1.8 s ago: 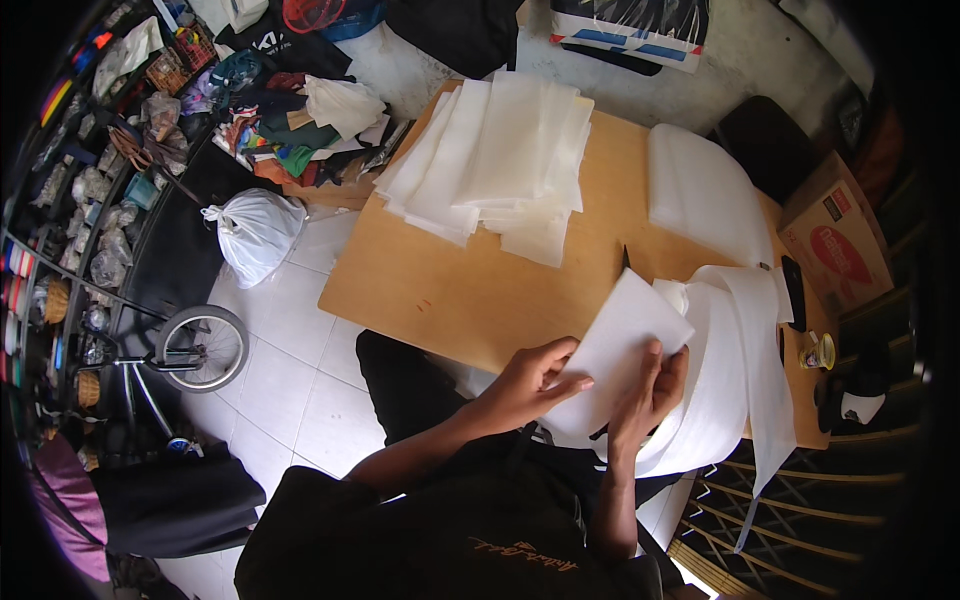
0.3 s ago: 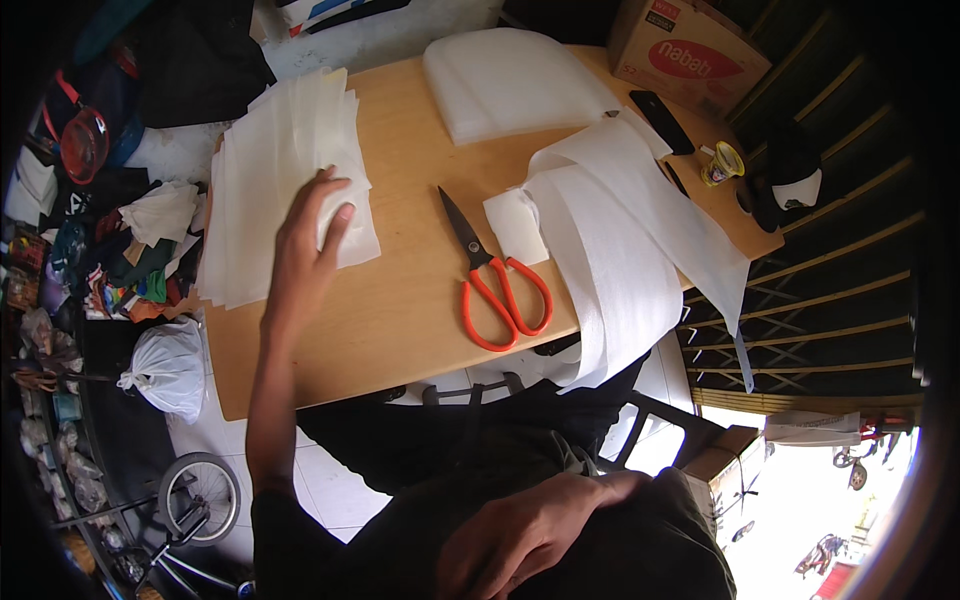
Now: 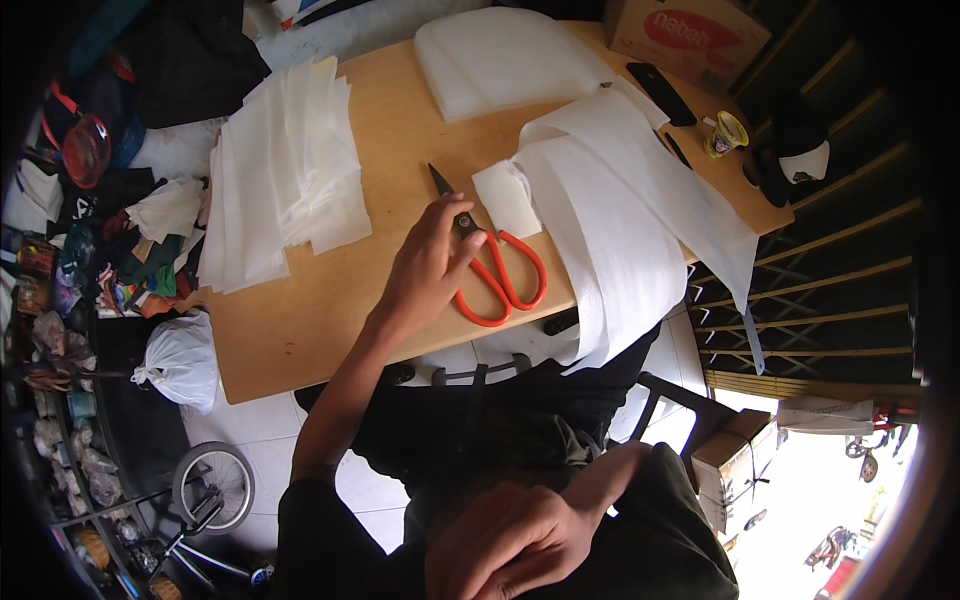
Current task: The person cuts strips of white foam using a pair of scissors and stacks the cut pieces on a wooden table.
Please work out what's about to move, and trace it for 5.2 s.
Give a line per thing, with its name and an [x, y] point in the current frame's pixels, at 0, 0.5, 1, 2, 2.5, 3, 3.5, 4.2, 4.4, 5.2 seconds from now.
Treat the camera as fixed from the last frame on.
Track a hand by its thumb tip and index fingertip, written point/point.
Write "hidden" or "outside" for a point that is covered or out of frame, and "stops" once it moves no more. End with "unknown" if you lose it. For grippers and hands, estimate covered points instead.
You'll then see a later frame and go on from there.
stack of small white foam pieces: [507, 199] [516, 195] [518, 196] [459, 224] [403, 293] [405, 295] [405, 293] [407, 294] [395, 302] [423, 350]
left hand: [483, 235]/[465, 202] [532, 222]/[496, 164] [528, 237]/[496, 169] [446, 235]/[433, 205] [398, 305]/[377, 270] [404, 302]/[398, 278] [405, 297]/[405, 262] [371, 301]/[342, 273] [399, 326]/[384, 263] [437, 351]/[435, 313]
right hand: outside [560, 582]/[539, 579] [547, 267]/[551, 248] [473, 244]/[482, 208] [423, 303]/[413, 264] [434, 292]/[425, 264] [436, 289]/[430, 263] [438, 293]/[440, 271] [433, 303]/[429, 290] [443, 354]/[429, 303]

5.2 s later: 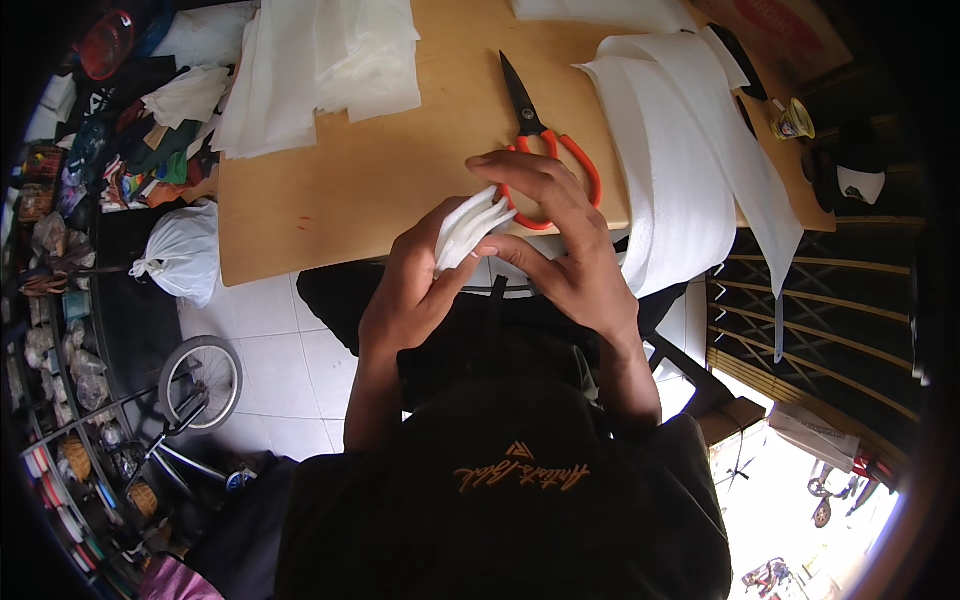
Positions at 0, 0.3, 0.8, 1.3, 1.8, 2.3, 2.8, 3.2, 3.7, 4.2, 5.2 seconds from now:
stack of small white foam pieces: [471, 226] [460, 180] [454, 156] [459, 165] [456, 177] [455, 177] [456, 184] [456, 190] [464, 208] [459, 205] [446, 194]
left hand: [477, 239]/[480, 197] [472, 197]/[457, 162] [455, 181]/[445, 159] [450, 179]/[455, 138] [446, 191]/[453, 163] [441, 205]/[448, 192] [437, 200]/[444, 186] [439, 203]/[444, 182] [439, 216]/[450, 200] [440, 210]/[447, 189] [434, 209]/[435, 169]
right hand: [488, 240]/[486, 176] [488, 193]/[471, 159] [476, 177]/[480, 136] [474, 185]/[480, 152] [476, 193]/[478, 157] [485, 202]/[483, 159] [481, 203]/[477, 159] [470, 214]/[470, 173] [508, 143]/[505, 129] [472, 193]/[472, 179] [463, 207]/[462, 171]

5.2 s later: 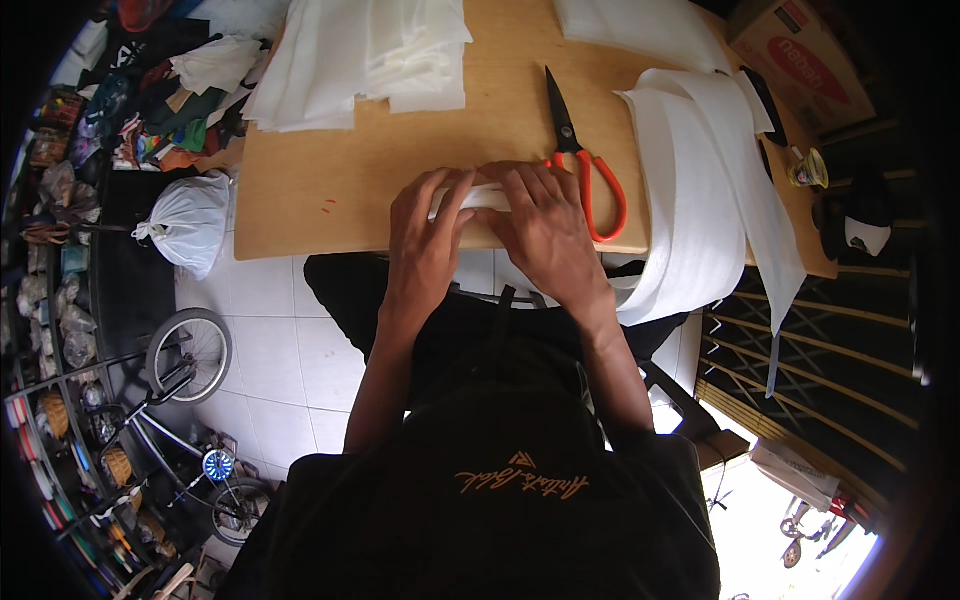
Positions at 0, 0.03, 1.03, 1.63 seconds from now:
left hand: [465, 211]/[473, 172] [465, 211]/[473, 173] [468, 197]/[442, 162] [477, 212]/[461, 198]

